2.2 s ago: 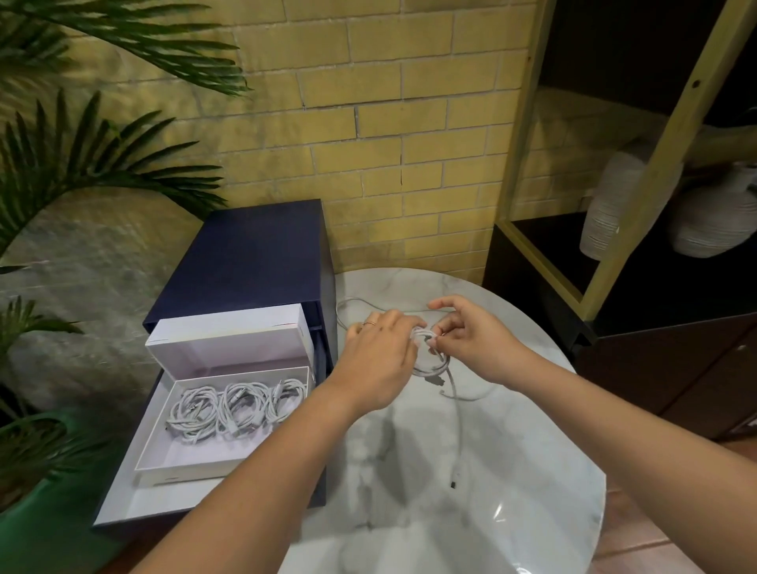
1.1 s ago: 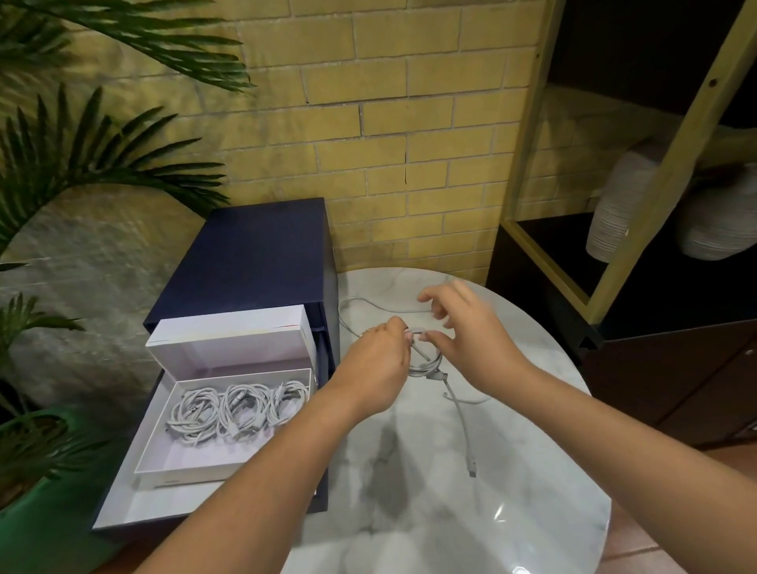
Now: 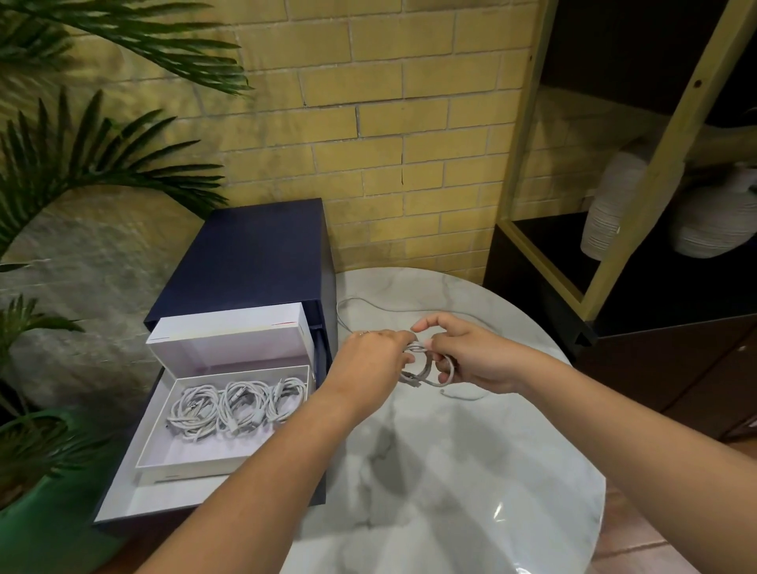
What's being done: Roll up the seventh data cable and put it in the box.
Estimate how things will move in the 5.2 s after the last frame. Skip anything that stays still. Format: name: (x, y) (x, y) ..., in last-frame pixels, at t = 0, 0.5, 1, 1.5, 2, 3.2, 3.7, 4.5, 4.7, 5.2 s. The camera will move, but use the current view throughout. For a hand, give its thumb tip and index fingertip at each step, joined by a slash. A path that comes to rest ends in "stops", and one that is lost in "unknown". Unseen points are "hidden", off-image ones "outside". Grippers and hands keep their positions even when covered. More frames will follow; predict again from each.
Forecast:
white data cable: (420, 365) (399, 372) (420, 343) (412, 332) (417, 343) (409, 349) (421, 359) (416, 371) (404, 372) (408, 361)
left hand: (413, 343)/(417, 330) (395, 349)/(391, 351) (412, 335)/(417, 332) (403, 329)/(393, 331) (416, 339)/(406, 324) (421, 338)/(419, 329) (416, 347)/(422, 319) (409, 340)/(414, 365) (392, 341)/(399, 364) (395, 332)/(403, 349)
right hand: (424, 344)/(410, 333) (431, 353)/(422, 347) (436, 321)/(426, 327) (419, 331)/(416, 323) (420, 338)/(419, 334) (417, 347)/(427, 315) (435, 353)/(423, 327) (432, 365)/(422, 343) (453, 343)/(433, 344) (425, 358)/(427, 373)

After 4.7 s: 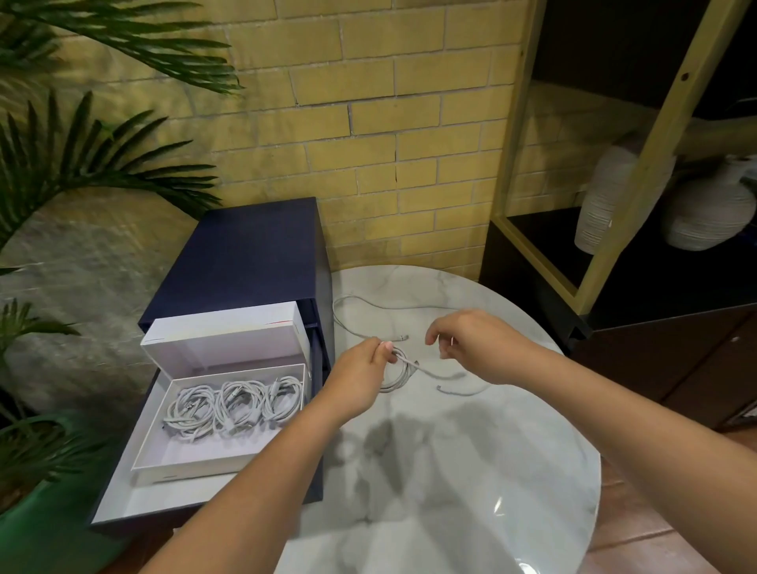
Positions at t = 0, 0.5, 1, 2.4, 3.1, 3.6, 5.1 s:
white data cable: (399, 368) (402, 358) (407, 361) (409, 364) (405, 366) (403, 365) (411, 338)
left hand: (387, 337)/(394, 360) (389, 329)/(398, 346) (393, 332)/(400, 352) (399, 332)/(403, 359) (407, 350)/(404, 339) (398, 334)/(411, 341) (403, 342)/(412, 343)
right hand: (447, 339)/(427, 340) (419, 354)/(421, 368) (429, 336)/(431, 342) (417, 346)/(409, 358) (415, 349)/(409, 353) (430, 347)/(421, 345) (416, 329)/(411, 322)

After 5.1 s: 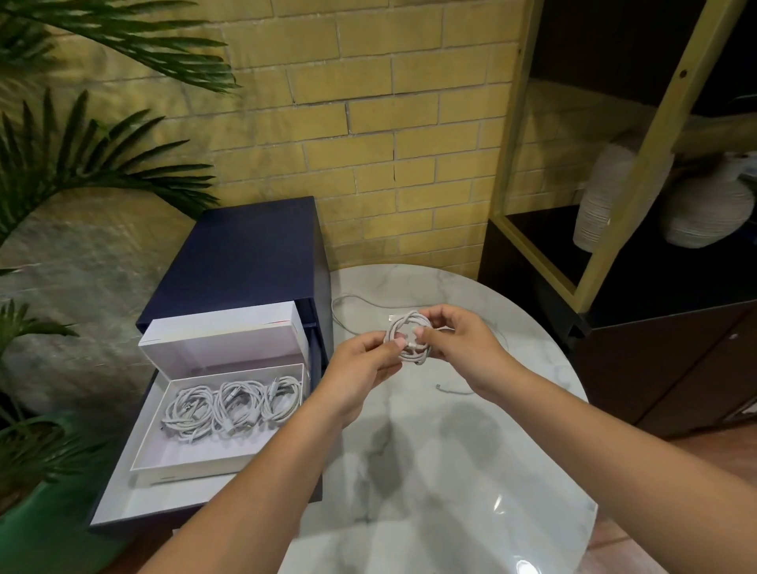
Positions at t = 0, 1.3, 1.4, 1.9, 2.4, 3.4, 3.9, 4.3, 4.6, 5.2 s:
white data cable: (409, 337) (400, 340) (400, 340) (406, 342) (380, 350) (206, 424) (213, 442) (217, 437) stops
left hand: (402, 341)/(411, 343) (381, 319)/(398, 330) (380, 318)/(399, 329) (390, 314)/(406, 326) (370, 325)/(368, 318) (186, 408)/(207, 400) (197, 440)/(217, 441) (186, 427)/(206, 420) (199, 431)/(203, 422) (213, 438)/(212, 432)
right hand: (414, 329)/(410, 322) (388, 350)/(397, 323) (386, 349)/(397, 324) (399, 350)/(408, 333) (390, 350)/(381, 331) (234, 423)/(230, 397) (239, 429)/(233, 405) (244, 429)/(238, 410) (245, 430)/(239, 412) (230, 433)/(213, 415)

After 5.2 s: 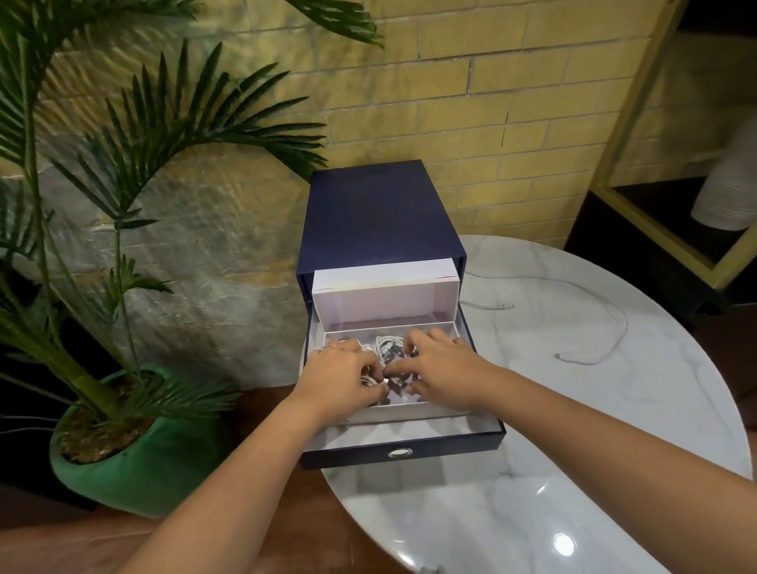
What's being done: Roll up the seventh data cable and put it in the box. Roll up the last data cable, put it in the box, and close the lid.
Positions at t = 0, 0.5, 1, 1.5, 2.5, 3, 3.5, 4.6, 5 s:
white data cable: (369, 386) (368, 387) (355, 385) (350, 388) (341, 394) stops
white data cable: (559, 281) (559, 281) (559, 281) (559, 281) (539, 273) (538, 285) (580, 333) (612, 318) (659, 371)
left hand: (388, 385)/(380, 379) (386, 388)/(380, 376) (342, 366)/(359, 366) (470, 333)/(473, 334) (591, 371)/(581, 355) (576, 369)/(572, 373) (580, 342)/(596, 346) (592, 294)/(599, 282) (579, 312)/(596, 323)
right hand: (402, 382)/(380, 364) (405, 380)/(379, 362) (408, 381)/(384, 365) (504, 348)/(506, 348) (624, 372)/(601, 353) (650, 372)/(634, 364) (654, 304)/(640, 307) (618, 367)/(605, 370) (652, 291)/(651, 298)

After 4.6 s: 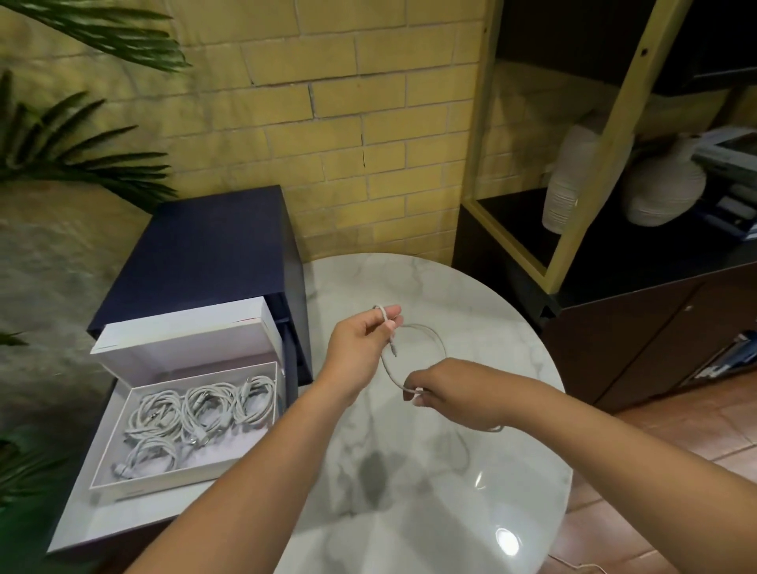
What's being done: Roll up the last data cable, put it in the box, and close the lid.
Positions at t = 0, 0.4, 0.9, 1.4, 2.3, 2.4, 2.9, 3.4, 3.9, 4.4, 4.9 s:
white data cable: (435, 338) (475, 388) (480, 416) (452, 484) (509, 389) (507, 386) (392, 314) (383, 304) (361, 313) (364, 326) (387, 338)
left hand: (391, 323)/(401, 309) (382, 342)/(403, 350) (381, 317)/(405, 332) (378, 319)/(378, 291) (382, 361)/(386, 367) (393, 356)/(386, 377) (373, 318)/(392, 343) (363, 290)/(399, 298) (355, 296)/(356, 274) (365, 306)/(380, 302) (393, 330)/(400, 347)
right hand: (413, 396)/(409, 398) (430, 319)/(433, 325) (432, 288)/(431, 295) (413, 394)/(399, 386) (420, 342)/(418, 338) (427, 338)/(420, 333) (406, 302)/(417, 303) (419, 293)/(420, 302) (398, 369)/(399, 366) (410, 366)/(397, 365) (406, 324)/(411, 325)

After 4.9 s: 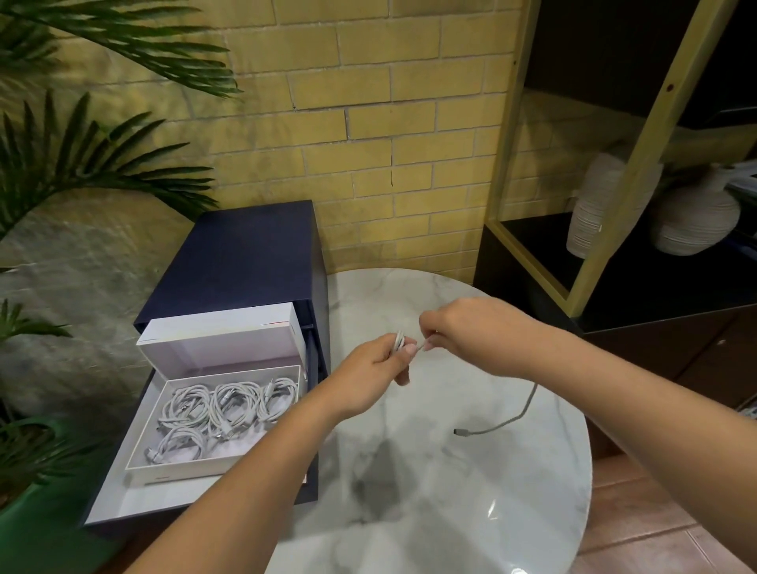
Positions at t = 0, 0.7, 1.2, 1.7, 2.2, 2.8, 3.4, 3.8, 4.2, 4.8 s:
white data cable: (407, 348) (408, 327) (385, 324) (409, 342) (406, 348) (398, 320) (393, 318) (392, 325) (383, 322) (405, 359)
left hand: (413, 341)/(419, 358) (414, 315)/(433, 306) (398, 348)/(398, 312) (416, 346)/(413, 359) (412, 354)/(432, 343) (387, 299)/(416, 305) (372, 288)/(390, 306) (397, 314)/(405, 298) (383, 306)/(390, 295) (417, 353)/(430, 359)
right hand: (425, 336)/(431, 337) (440, 345)/(424, 330) (426, 374)/(426, 366) (421, 333)/(430, 340) (432, 304)/(430, 306) (440, 328)/(430, 337) (433, 336)/(424, 333) (426, 377)/(417, 378) (419, 379)/(417, 385) (421, 352)/(419, 340)

